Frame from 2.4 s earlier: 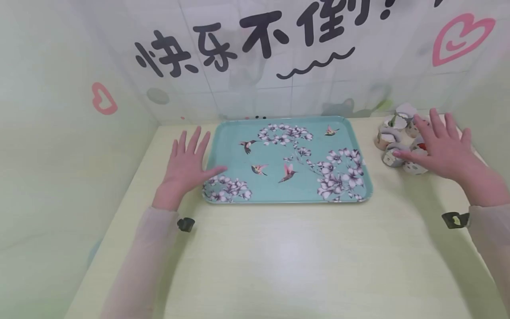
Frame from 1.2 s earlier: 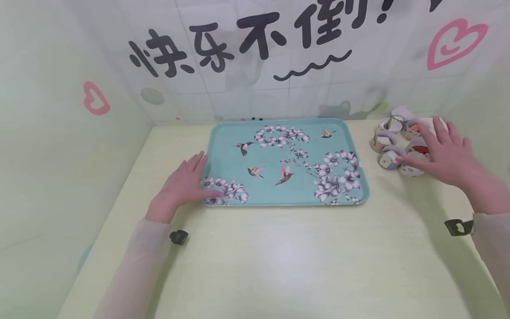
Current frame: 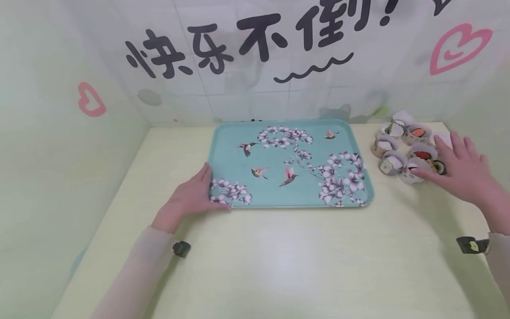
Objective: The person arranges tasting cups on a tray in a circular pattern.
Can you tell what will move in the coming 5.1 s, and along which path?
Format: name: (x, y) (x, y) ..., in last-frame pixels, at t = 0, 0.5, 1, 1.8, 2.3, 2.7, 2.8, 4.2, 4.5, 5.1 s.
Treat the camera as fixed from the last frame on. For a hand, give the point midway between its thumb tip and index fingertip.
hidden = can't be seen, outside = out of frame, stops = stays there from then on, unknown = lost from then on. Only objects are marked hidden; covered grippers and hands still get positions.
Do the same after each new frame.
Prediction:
right hand: (417, 151) (423, 155) (435, 156) (452, 159) (450, 162) (438, 170) (442, 170) stops

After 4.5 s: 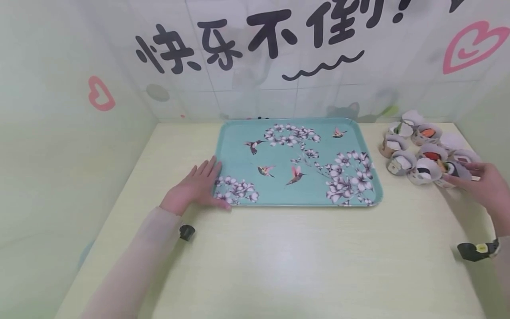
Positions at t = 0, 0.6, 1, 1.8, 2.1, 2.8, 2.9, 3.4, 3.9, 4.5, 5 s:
paper tasting cup with sushi roll: (450, 173) (452, 175) (456, 175) (462, 166) (460, 164) (450, 160) (447, 159) (447, 161) (444, 159) (421, 150) (396, 146)
right hand: (452, 170) (455, 172) (459, 172) (467, 164) (461, 160) (447, 158) (444, 157) (446, 160) (436, 157) (415, 149) (390, 145)

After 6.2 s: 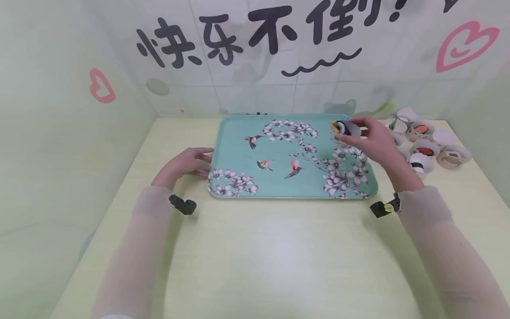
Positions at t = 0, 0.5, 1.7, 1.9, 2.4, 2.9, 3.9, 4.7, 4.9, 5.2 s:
paper tasting cup with sushi roll: (342, 132) (326, 125) (305, 118) (300, 117) (291, 118) stops
right hand: (337, 129) (318, 123) (298, 116) (295, 116) (286, 116) (284, 116) (287, 115) (291, 113) (296, 109) (305, 105)

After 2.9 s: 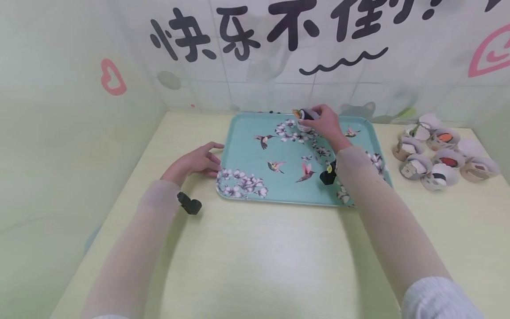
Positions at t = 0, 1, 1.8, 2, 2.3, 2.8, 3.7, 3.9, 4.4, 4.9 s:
right hand: (299, 116) (302, 114) (306, 113) (312, 109) (323, 106) (338, 105) (352, 118) (355, 121) (365, 126) (381, 131)

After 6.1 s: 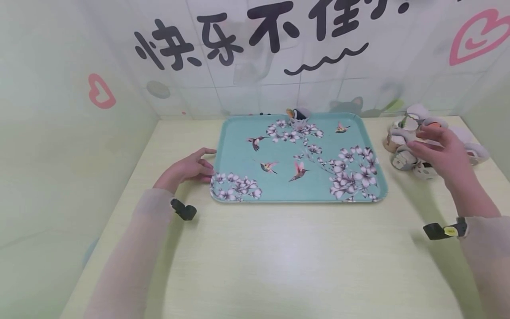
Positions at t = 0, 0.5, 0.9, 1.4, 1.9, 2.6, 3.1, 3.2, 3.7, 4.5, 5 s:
right hand: (406, 138) (425, 142) (440, 145) (445, 148) (437, 157) (431, 163) (429, 162) (427, 162) (424, 164) (428, 164) (430, 164)

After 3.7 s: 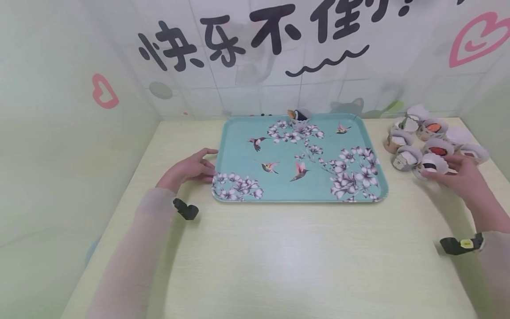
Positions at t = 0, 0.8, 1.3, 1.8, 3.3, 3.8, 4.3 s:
paper tasting cup with rice ball: (430, 168) (431, 169) (434, 168) (438, 164) (428, 147) (415, 147) (405, 147)
right hand: (424, 165) (428, 164) (430, 165) (432, 161) (423, 145) (408, 144) (399, 143)

